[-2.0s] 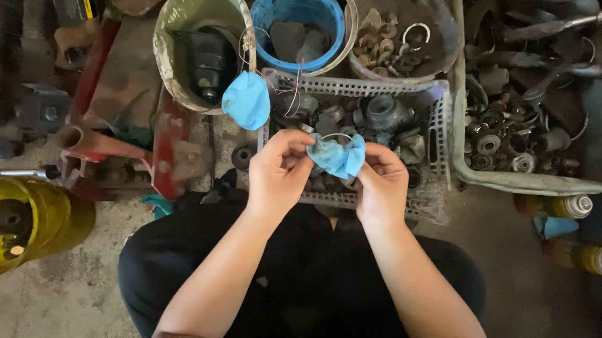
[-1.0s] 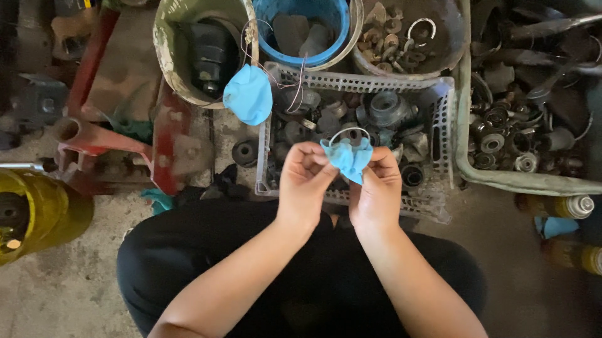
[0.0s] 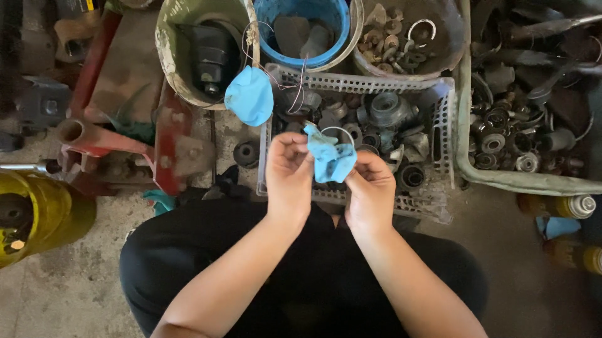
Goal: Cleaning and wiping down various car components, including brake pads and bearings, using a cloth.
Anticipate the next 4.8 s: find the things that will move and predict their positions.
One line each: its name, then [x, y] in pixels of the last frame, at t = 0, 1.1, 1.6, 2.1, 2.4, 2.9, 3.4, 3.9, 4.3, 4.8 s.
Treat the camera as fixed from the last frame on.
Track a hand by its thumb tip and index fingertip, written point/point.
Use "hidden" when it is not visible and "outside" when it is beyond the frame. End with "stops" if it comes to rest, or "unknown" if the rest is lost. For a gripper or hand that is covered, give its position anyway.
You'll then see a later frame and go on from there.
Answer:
thin metal ring: [337, 142] [352, 161] [353, 151] [342, 149] [340, 151] [355, 152] [342, 143] [343, 146] [342, 140] [338, 142]
left hand: [316, 151]/[304, 141] [328, 161]/[316, 145] [332, 164]/[322, 150] [313, 158]/[315, 144] [315, 154]/[312, 137] [333, 163]/[329, 149] [324, 158]/[321, 142] [322, 156]/[319, 142] [321, 156]/[317, 140] [318, 153]/[314, 139]
right hand: [343, 165]/[349, 157] [341, 166]/[343, 161] [346, 167]/[351, 159] [351, 159]/[352, 152] [339, 166]/[341, 163] [347, 165]/[357, 164] [353, 156]/[354, 150] [339, 166]/[342, 164] [345, 162]/[345, 161] [349, 157]/[350, 150]

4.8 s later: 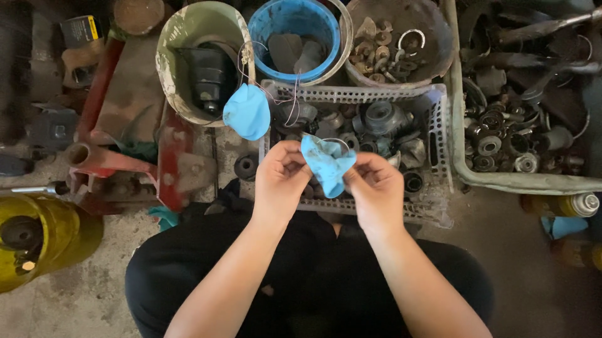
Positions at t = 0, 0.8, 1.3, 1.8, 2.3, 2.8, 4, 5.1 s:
stained blue wiping cloth: [327, 164] [332, 168] [325, 163] [320, 163] [330, 164] [319, 164] [339, 165] [320, 149]
thin metal ring: [334, 152] [342, 153] [335, 157] [328, 161] [337, 165] [329, 161] [353, 151] [347, 138]
left hand: [315, 164]/[311, 150] [327, 171]/[321, 157] [304, 161]/[302, 150] [300, 160]/[296, 154] [309, 165]/[308, 160] [304, 161]/[300, 160] [325, 170]/[325, 160] [299, 153]/[294, 151]
right hand: [345, 166]/[345, 160] [343, 173]/[343, 171] [350, 166]/[348, 160] [340, 170]/[340, 162] [349, 169]/[352, 161] [343, 172]/[344, 165] [363, 154]/[361, 150] [353, 149]/[354, 155]

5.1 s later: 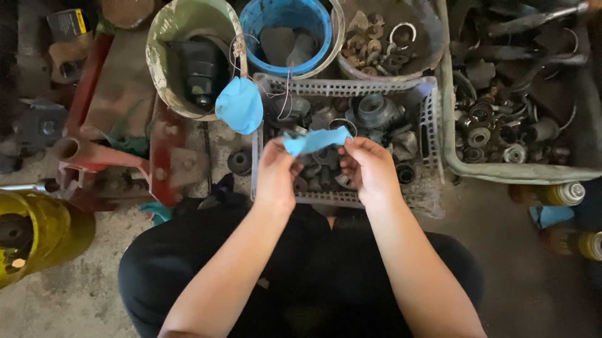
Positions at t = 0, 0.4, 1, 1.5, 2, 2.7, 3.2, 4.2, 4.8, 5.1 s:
stained blue wiping cloth: [316, 141] [320, 134] [336, 151] [416, 130] [472, 125] [411, 133] [424, 134] [428, 68] [383, 49] [305, 9]
left hand: [295, 146]/[291, 144] [306, 147]/[300, 141] [322, 164]/[312, 139] [289, 131]/[289, 121] [254, 124]/[254, 116] [162, 109]/[193, 75] outside [233, 125]/[229, 117] [235, 122]/[227, 113] [233, 117]/[225, 108]
right hand: [349, 141]/[350, 147] [352, 135]/[351, 136] [360, 147]/[345, 132] [444, 122]/[419, 113] [508, 102]/[477, 100] [425, 114]/[402, 103] [438, 116]/[423, 110] [451, 56]/[438, 39] [401, 32]/[391, 28] [299, 17]/[301, 17]

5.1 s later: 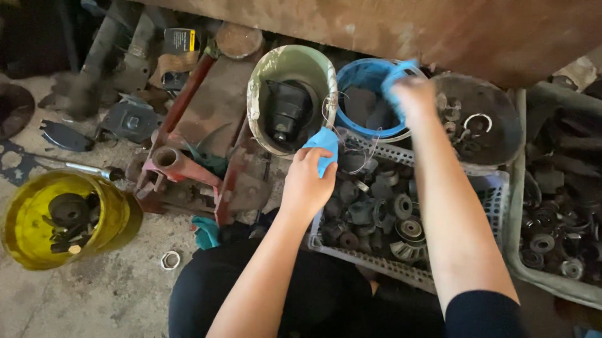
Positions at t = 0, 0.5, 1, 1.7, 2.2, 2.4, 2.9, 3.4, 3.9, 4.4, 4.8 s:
stained blue wiping cloth: [399, 83] [361, 112] [441, 117] [439, 239] [417, 250] [416, 249] [467, 214] [439, 225] [444, 234] [432, 237] [430, 231]
gray brake pad: [380, 115] [392, 106] [408, 93] [433, 184] [401, 209] [394, 205] [411, 204] [411, 213] [408, 217] [410, 212] [406, 203]
left hand: [332, 165]/[326, 156] [332, 166]/[326, 157] [331, 164]/[326, 156] [396, 210]/[403, 198] [402, 225]/[418, 186] [397, 221]/[414, 188] [410, 232]/[417, 191] [415, 248]/[422, 204] [413, 256]/[422, 210] [416, 254]/[421, 208] [414, 240]/[414, 198]
right hand: [392, 87]/[393, 87] [370, 118]/[377, 114] [445, 111]/[444, 109] [458, 230]/[444, 212] [435, 245]/[425, 235] [434, 239]/[407, 229] [454, 242]/[447, 242] [437, 244]/[439, 250] [444, 245]/[446, 256] [436, 254]/[441, 263] [432, 251]/[432, 255]

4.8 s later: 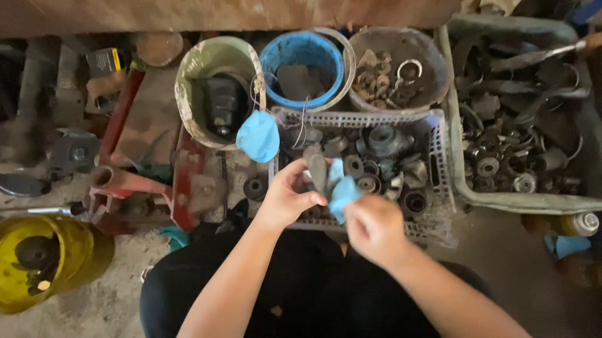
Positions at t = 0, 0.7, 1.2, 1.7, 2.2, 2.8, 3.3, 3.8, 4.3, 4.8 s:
stained blue wiping cloth: [342, 192] [332, 181] [333, 179] [339, 176] [336, 183] [334, 184] [334, 182] [328, 184] [333, 183] [334, 181]
gray brake pad: [317, 170] [311, 155] [312, 156] [316, 158] [314, 161] [309, 161] [317, 168] [315, 173] [325, 166] [323, 168]
left hand: [325, 203]/[326, 163] [321, 184]/[321, 155] [321, 189]/[323, 157] [322, 188]/[323, 157] [325, 193]/[324, 158] [320, 188]/[317, 155] [320, 188]/[320, 158] [306, 164]/[306, 152] [328, 182]/[314, 155] [331, 193]/[315, 151]
right hand: [348, 210]/[347, 214] [336, 195]/[336, 197] [336, 191]/[337, 196] [342, 181]/[342, 184] [339, 192]/[338, 195] [337, 198]/[336, 200] [336, 195]/[334, 196] [335, 183]/[327, 189] [332, 185]/[331, 186] [339, 181]/[336, 179]

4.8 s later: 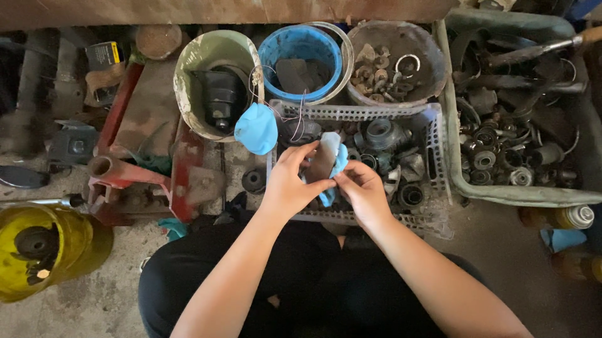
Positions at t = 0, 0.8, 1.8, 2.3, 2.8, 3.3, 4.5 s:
stained blue wiping cloth: [334, 174] [339, 159] [336, 182] stops
gray brake pad: [324, 160] [316, 151] [339, 157] [333, 156] [338, 159] [333, 156] [332, 158]
left hand: [331, 185]/[316, 143] [320, 174]/[304, 133] [324, 180]/[328, 143] [325, 180]/[323, 140] [322, 180]/[329, 144] [322, 180]/[322, 140] [323, 182]/[322, 141]

